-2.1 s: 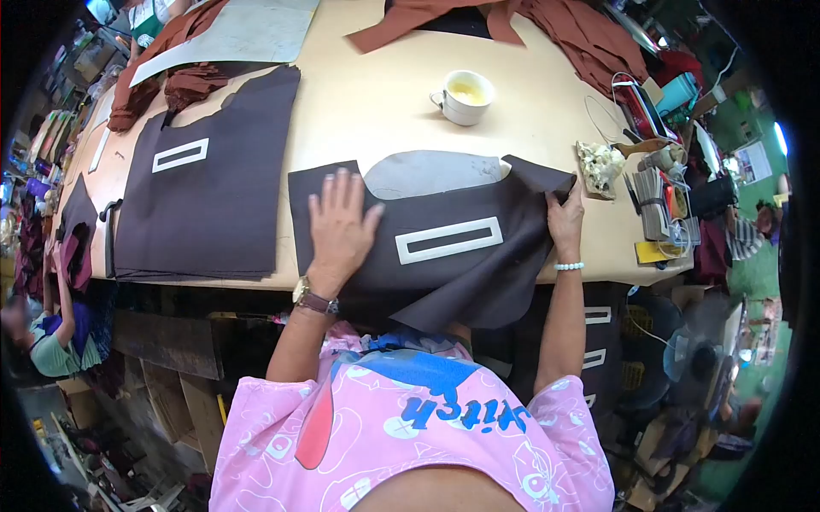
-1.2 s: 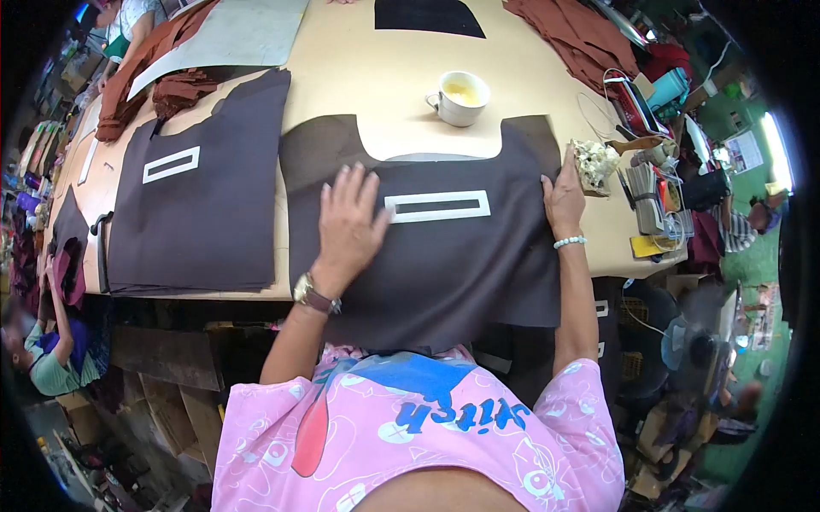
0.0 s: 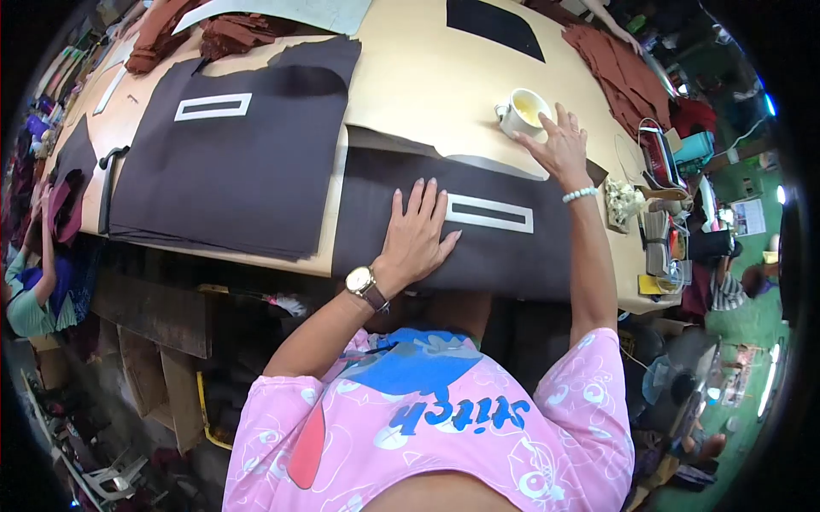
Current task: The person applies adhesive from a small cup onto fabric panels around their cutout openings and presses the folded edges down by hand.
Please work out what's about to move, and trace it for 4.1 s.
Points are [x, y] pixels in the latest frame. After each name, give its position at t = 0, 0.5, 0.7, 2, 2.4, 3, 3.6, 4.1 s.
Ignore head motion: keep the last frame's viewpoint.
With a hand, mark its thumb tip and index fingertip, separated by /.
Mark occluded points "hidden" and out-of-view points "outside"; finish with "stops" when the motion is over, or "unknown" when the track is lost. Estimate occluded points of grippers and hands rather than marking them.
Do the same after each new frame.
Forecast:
right hand: [516, 138]/[541, 116] [497, 114]/[525, 107] [511, 103]/[531, 94] [568, 243]/[564, 216] [542, 233]/[541, 206] [533, 238]/[537, 213] [534, 234]/[537, 206] [521, 234]/[521, 204]

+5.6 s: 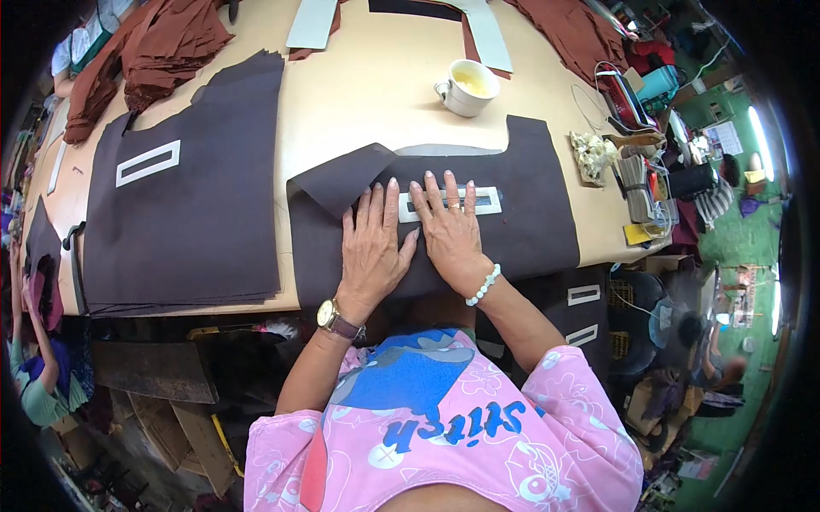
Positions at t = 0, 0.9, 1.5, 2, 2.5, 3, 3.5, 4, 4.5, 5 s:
left hand: [411, 234]/[390, 182] [413, 233]/[392, 181] [415, 235]/[388, 182] [414, 234]/[388, 186] [413, 234]/[387, 187] [413, 234]/[390, 188] [413, 236]/[388, 191] [409, 236]/[383, 186] [395, 234]/[378, 184] [389, 235]/[373, 183]
right hand: [425, 221]/[416, 183] [423, 224]/[402, 191] [453, 110]/[472, 85] [503, 20]/[514, 16] [526, 188]/[507, 169] [510, 228]/[503, 195] [503, 219]/[505, 195] [496, 229]/[484, 193] [455, 233]/[440, 196] [416, 238]/[405, 198]

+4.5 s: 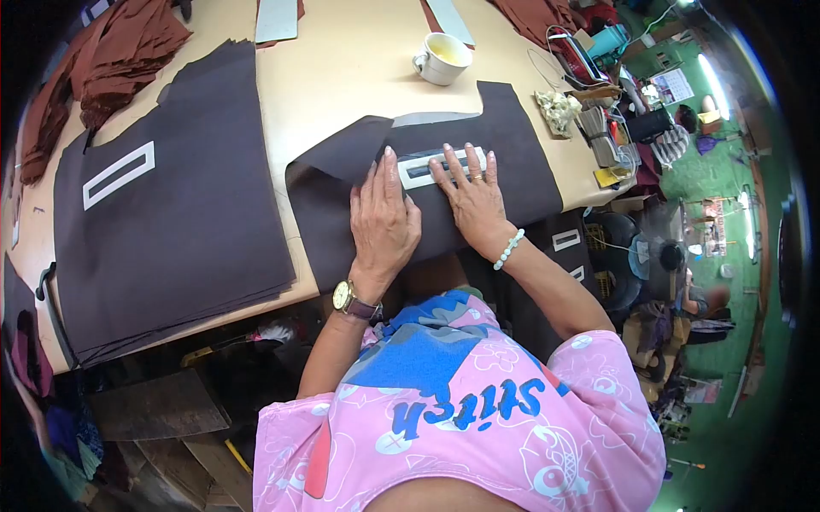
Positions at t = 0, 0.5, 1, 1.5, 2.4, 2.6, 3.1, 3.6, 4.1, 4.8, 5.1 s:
dark fabric panel with white rectangular frame: [436, 209] [436, 209] [436, 209] [438, 205] [573, 355] [568, 354] [568, 283] [565, 266] [574, 268] stops
left hand: [405, 199]/[387, 150] [401, 200]/[384, 148] [396, 193]/[373, 146] [329, 179]/[313, 173] [580, 322]/[591, 307] [568, 320]/[581, 305] [541, 268]/[551, 244] [534, 251]/[551, 227] [539, 265]/[559, 249] [242, 186]/[219, 171] [273, 184]/[246, 175]
right hand: [454, 193]/[435, 160] [419, 203]/[403, 165] [490, 176]/[457, 164] [523, 140]/[538, 119] [626, 350]/[643, 345] [625, 339]/[640, 332] [604, 231]/[620, 221] [592, 228]/[610, 221] [577, 195]/[608, 186] [454, 197]/[479, 158] [451, 195]/[470, 157]

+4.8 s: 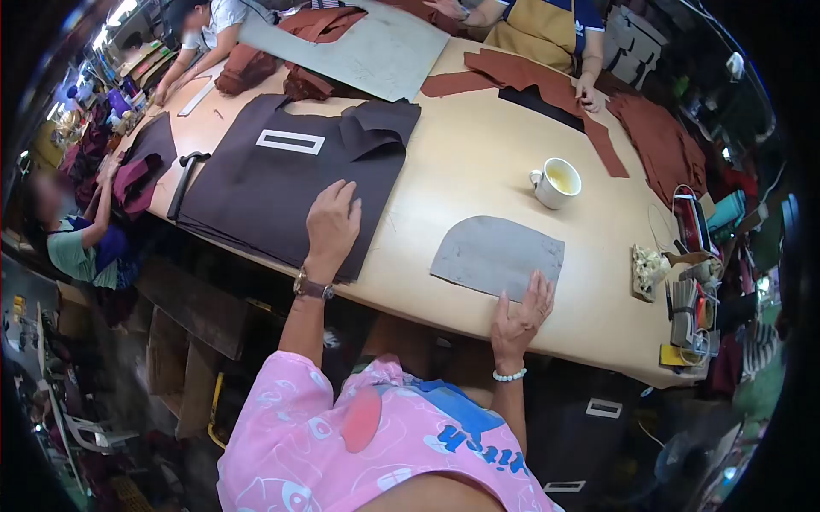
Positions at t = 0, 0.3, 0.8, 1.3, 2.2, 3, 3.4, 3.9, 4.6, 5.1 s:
dark fabric panel with white rectangular frame: [282, 173] [282, 173] [286, 172] [305, 191] [454, 269] [499, 286] stops
left hand: [360, 200]/[352, 182] [383, 214]/[370, 198] [350, 191]/[352, 192] [392, 236]/[389, 239] [451, 292]/[455, 279] [466, 312]/[466, 276] [455, 289]/[456, 253] [453, 280]/[449, 245] unknown

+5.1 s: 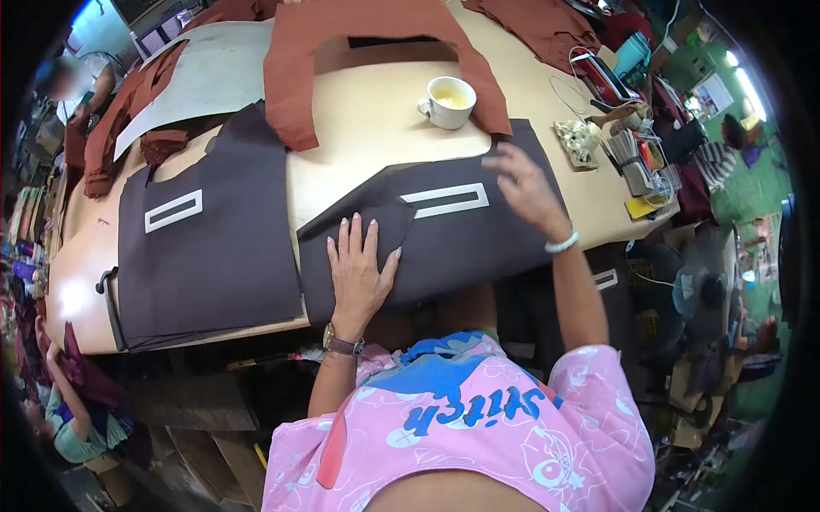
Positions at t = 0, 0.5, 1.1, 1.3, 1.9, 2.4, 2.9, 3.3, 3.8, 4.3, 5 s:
dark fabric panel with white rectangular frame: [446, 234] [446, 234] [446, 234] [446, 234] [446, 234] [446, 234] [446, 234] [446, 234] [446, 234] [428, 238] [418, 241]
right hand: [504, 180]/[489, 163] [494, 215]/[479, 187] [491, 210]/[488, 182] [489, 213]/[478, 182] [444, 123]/[459, 94] [417, 103]/[447, 89] [490, 137]/[476, 127] [500, 225]/[476, 200] [480, 224]/[479, 198] [490, 215]/[479, 181] [449, 221]/[436, 188]

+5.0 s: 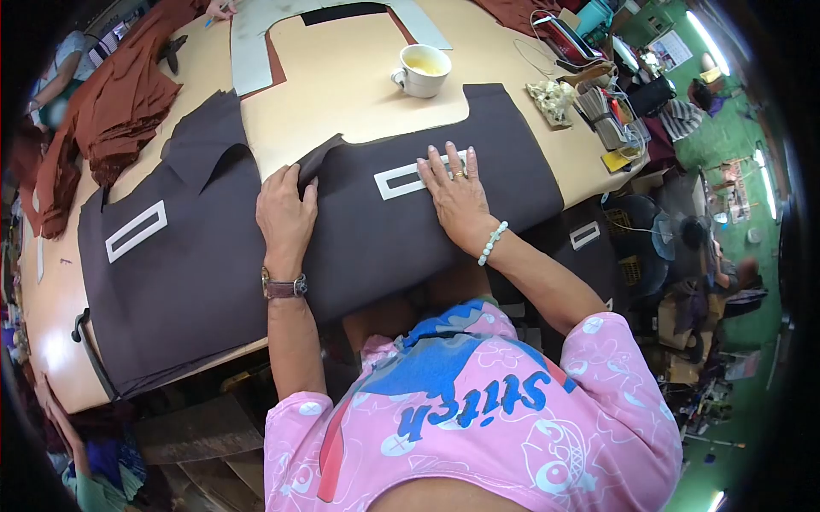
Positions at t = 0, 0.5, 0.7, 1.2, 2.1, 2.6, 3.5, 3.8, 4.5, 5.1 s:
dark fabric panel with white rectangular frame: [413, 218] [393, 224] [393, 224] [399, 223] [442, 210] [488, 214] [612, 358] [594, 327] [600, 254] [616, 248]
left hand: [311, 182]/[295, 167] [312, 184]/[295, 169] [312, 183]/[294, 167] [307, 186]/[294, 167] [287, 184]/[285, 164] [251, 189]/[243, 176] [604, 322]/[599, 321] [567, 290]/[566, 285] [535, 232]/[525, 229] [530, 265]/[518, 259]
right hand: [440, 192]/[423, 159] [408, 202]/[391, 168] [402, 205]/[381, 171] [412, 207]/[375, 180] [514, 119]/[528, 98] [543, 152]/[542, 123] [661, 372]/[673, 363] [642, 294]/[649, 291] [624, 206]/[642, 191] [598, 189]/[629, 188]

